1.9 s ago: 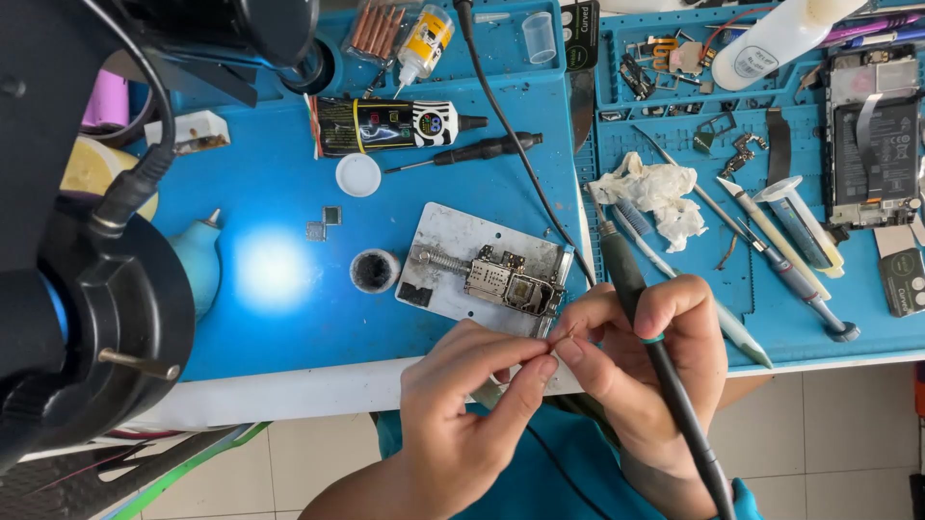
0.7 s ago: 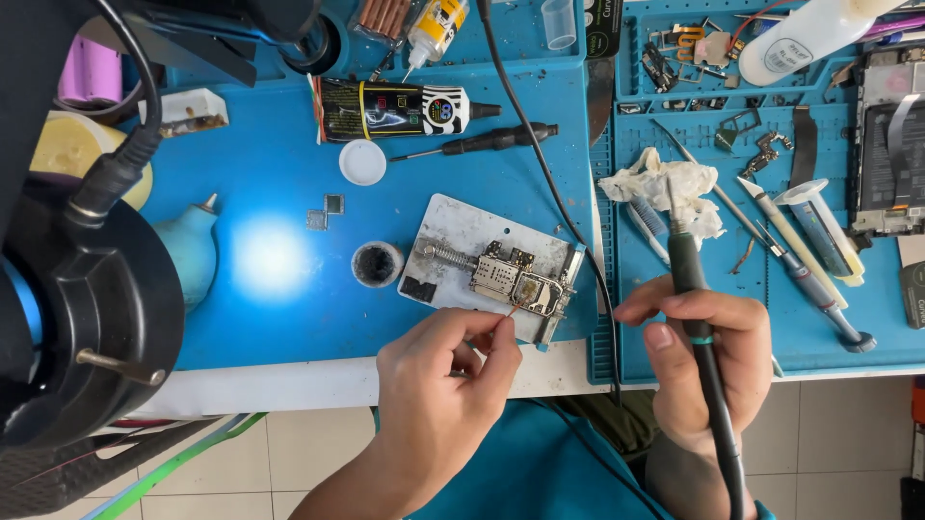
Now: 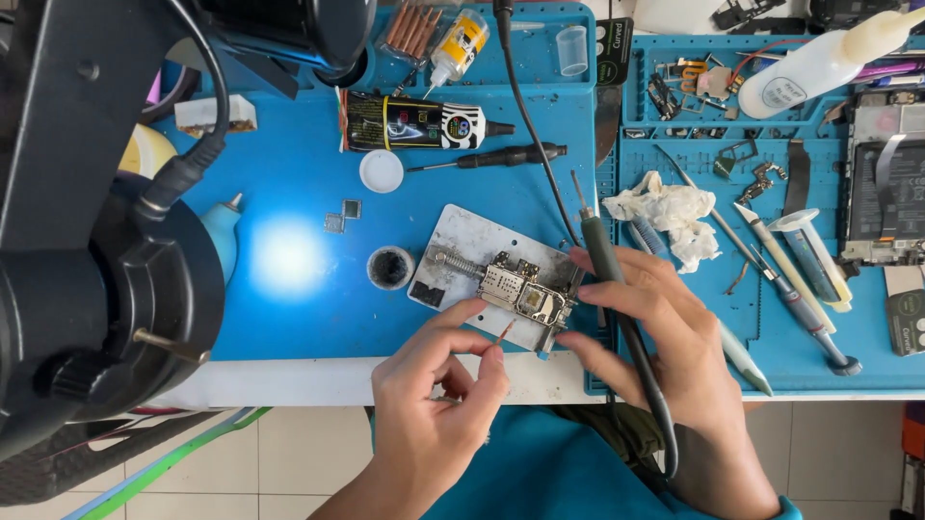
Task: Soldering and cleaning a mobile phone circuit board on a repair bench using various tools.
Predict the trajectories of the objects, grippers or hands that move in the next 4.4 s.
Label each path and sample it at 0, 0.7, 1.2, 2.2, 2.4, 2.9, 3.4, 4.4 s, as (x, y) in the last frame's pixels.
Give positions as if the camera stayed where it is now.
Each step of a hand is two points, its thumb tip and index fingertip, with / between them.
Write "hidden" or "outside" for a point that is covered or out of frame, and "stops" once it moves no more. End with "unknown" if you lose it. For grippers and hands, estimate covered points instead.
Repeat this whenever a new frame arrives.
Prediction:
soldering iron with green grip: (624, 315) (613, 323) (638, 368) (625, 393) (624, 391) (623, 391) (627, 385) (627, 382)
copper desoldering wick: (503, 335) (495, 309) (503, 327) (506, 311) stops
left hand: (496, 355)/(491, 364) (495, 321)/(488, 327) (505, 340)/(493, 357) (509, 326)/(477, 345) (507, 327)/(476, 345) (505, 327)/(478, 345) (506, 326)/(481, 342) (508, 328)/(487, 341)
right hand: (563, 345)/(582, 297) (539, 362)/(584, 309) (635, 387)/(633, 371) (578, 373)/(601, 365) (576, 374)/(599, 366) (574, 373)/(595, 365) (581, 364)/(601, 359) (580, 369)/(602, 356)

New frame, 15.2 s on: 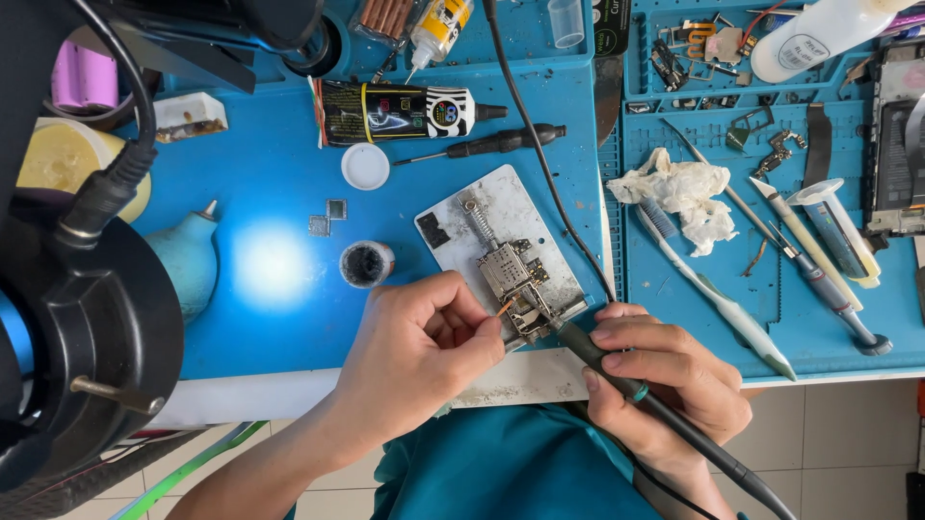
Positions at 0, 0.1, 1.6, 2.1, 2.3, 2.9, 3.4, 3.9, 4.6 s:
soldering iron with green grip: (637, 391) (637, 391) (639, 390) (639, 390) (641, 389) (639, 389) (641, 393) (640, 395) (625, 405)
left hand: (503, 331)/(483, 352) (503, 331)/(483, 352) (510, 331)/(492, 344) (507, 334)/(495, 337) (507, 333)/(496, 337) (501, 335)/(496, 328) (508, 324)/(498, 327) (506, 325)/(500, 318) (499, 318)/(490, 314)

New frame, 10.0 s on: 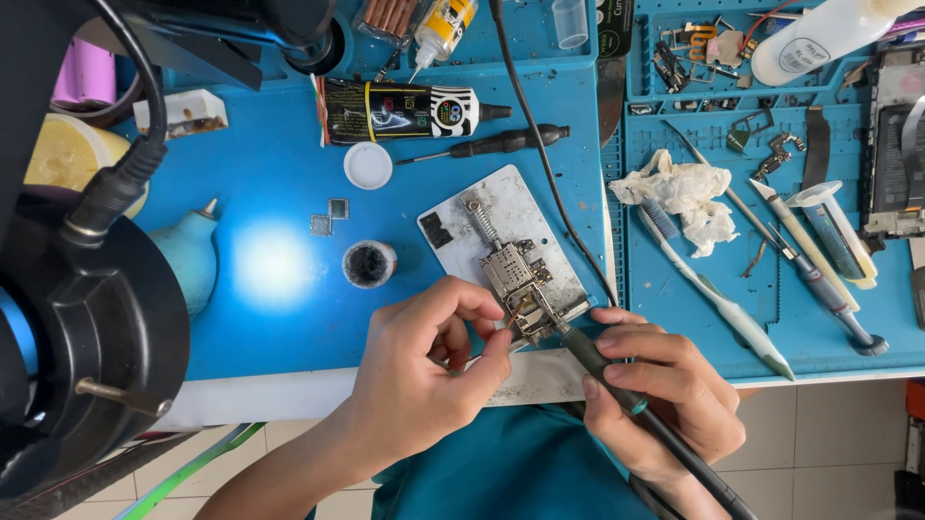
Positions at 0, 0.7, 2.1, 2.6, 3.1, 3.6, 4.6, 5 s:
soldering iron with green grip: (636, 404) (641, 413) (629, 409) (654, 374) (617, 380) (586, 379) (684, 409) (688, 430)
copper desoldering wick: (509, 324) (506, 328) (499, 326) (449, 305) (439, 328) (421, 346) (584, 386) (594, 382)
metal clamp holder with phone circuit board: (502, 256) (502, 256) (502, 256) (502, 256) (505, 274) (546, 267) (553, 272) (553, 272)
left hand: (507, 340)/(500, 326) (504, 342)/(496, 333) (494, 342)/(492, 336) (446, 324)/(442, 324) (423, 368)/(424, 364) (412, 381)/(397, 385) (559, 423)/(573, 409) (598, 409)/(577, 414)
right hand: (584, 377)/(609, 375) (591, 387)/(614, 384) (578, 384)/(604, 378) (611, 384)/(631, 339) (553, 355)/(582, 356) (517, 345)/(563, 362) (600, 413)/(678, 402) (593, 397)/(686, 421)

